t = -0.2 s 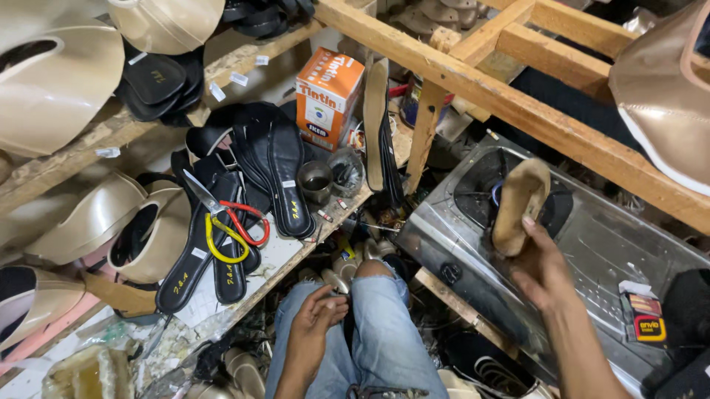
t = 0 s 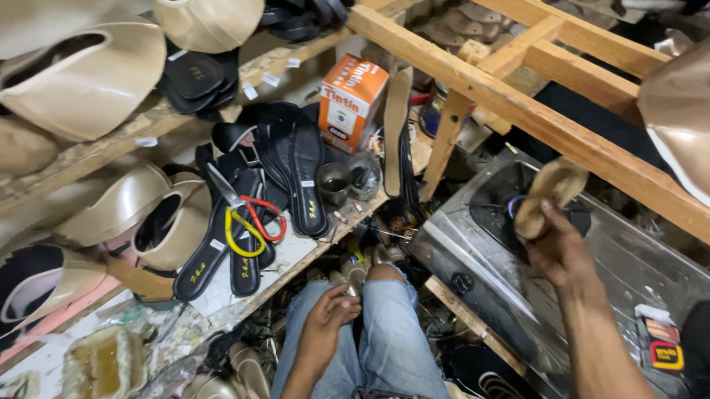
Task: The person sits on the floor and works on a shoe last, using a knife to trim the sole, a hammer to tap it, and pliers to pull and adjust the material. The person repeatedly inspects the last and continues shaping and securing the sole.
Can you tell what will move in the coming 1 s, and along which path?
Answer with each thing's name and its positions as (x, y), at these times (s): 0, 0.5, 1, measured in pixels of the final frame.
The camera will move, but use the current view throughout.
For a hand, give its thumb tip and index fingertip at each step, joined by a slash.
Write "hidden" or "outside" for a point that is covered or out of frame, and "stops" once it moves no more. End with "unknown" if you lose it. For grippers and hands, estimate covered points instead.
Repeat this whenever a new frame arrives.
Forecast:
wooden shoe last: (550, 197) (379, 305) (371, 339)
left hand: (346, 302)/(348, 288) (349, 296)/(368, 294) (326, 346)/(340, 333)
right hand: (539, 198)/(525, 197) (410, 348)/(402, 306) (414, 290)/(410, 283)

